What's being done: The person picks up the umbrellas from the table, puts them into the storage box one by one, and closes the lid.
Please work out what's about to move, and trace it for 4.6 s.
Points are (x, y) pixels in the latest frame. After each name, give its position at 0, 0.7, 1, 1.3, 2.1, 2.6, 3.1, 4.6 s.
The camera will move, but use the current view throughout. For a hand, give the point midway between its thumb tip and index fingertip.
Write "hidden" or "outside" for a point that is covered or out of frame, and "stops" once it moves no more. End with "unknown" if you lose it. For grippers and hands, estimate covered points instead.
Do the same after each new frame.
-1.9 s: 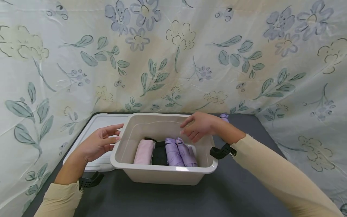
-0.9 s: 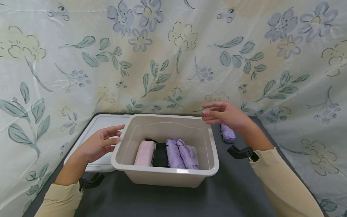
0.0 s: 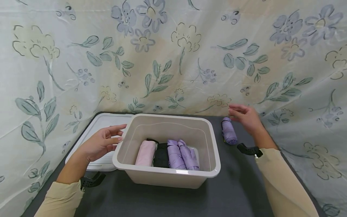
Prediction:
folded purple umbrella: (229, 131) (229, 131) (229, 131) (229, 131) (229, 131) (229, 133) (231, 138) (230, 134)
right hand: (231, 108) (232, 117) (230, 121) (229, 124) (229, 127) stops

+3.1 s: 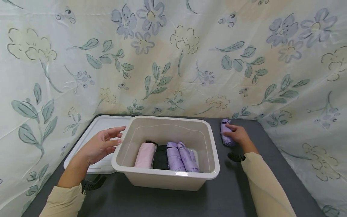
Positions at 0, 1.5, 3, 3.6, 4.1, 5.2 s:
folded purple umbrella: (227, 133) (227, 132) (227, 137) (226, 132) (216, 131) (190, 141)
right hand: (227, 129) (227, 130) (227, 131) (226, 125) (216, 123) (185, 134)

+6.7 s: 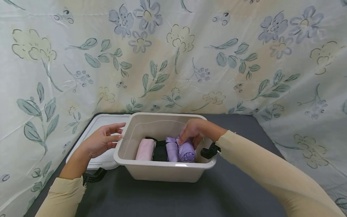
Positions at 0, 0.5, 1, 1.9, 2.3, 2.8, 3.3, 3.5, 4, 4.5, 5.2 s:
left hand: (125, 130) (125, 129) (125, 129) (124, 130) (121, 132) (115, 134) (110, 137) (109, 137) (105, 140) (102, 140) (101, 141)
right hand: (180, 143) (183, 146) (185, 147) (183, 140) (191, 138) (199, 142) (202, 154) (203, 158) (204, 168) stops

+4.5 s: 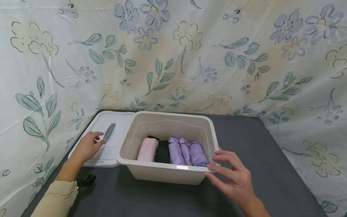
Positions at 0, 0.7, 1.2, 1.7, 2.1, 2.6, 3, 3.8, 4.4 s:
white lid with gray handle: (108, 134) (108, 134) (108, 134) (108, 134) (108, 134) (108, 134) (106, 134) (100, 127) (99, 123)
left hand: (104, 139) (103, 139) (107, 137) (111, 133) (110, 132) (110, 134) (109, 132) (103, 126) (101, 122)

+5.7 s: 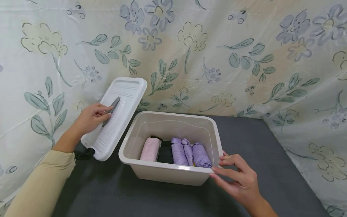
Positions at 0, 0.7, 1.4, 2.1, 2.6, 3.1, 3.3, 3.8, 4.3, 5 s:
white lid with gray handle: (111, 112) (127, 110) (148, 116) (164, 127) (171, 129) (174, 132) (174, 134) stops
left hand: (112, 111) (127, 110) (149, 116) (167, 128) (173, 131) (177, 134) (177, 135) (178, 137) (171, 136) (143, 122)
right hand: (215, 175) (217, 176) (217, 176) (218, 176) (218, 173) (222, 170) (219, 170) stops

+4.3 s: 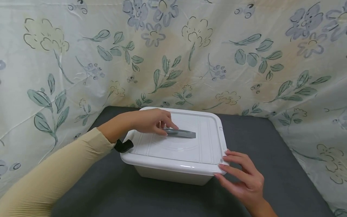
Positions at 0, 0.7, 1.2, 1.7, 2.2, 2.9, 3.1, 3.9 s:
left hand: (173, 134) (145, 120) (146, 121) unknown

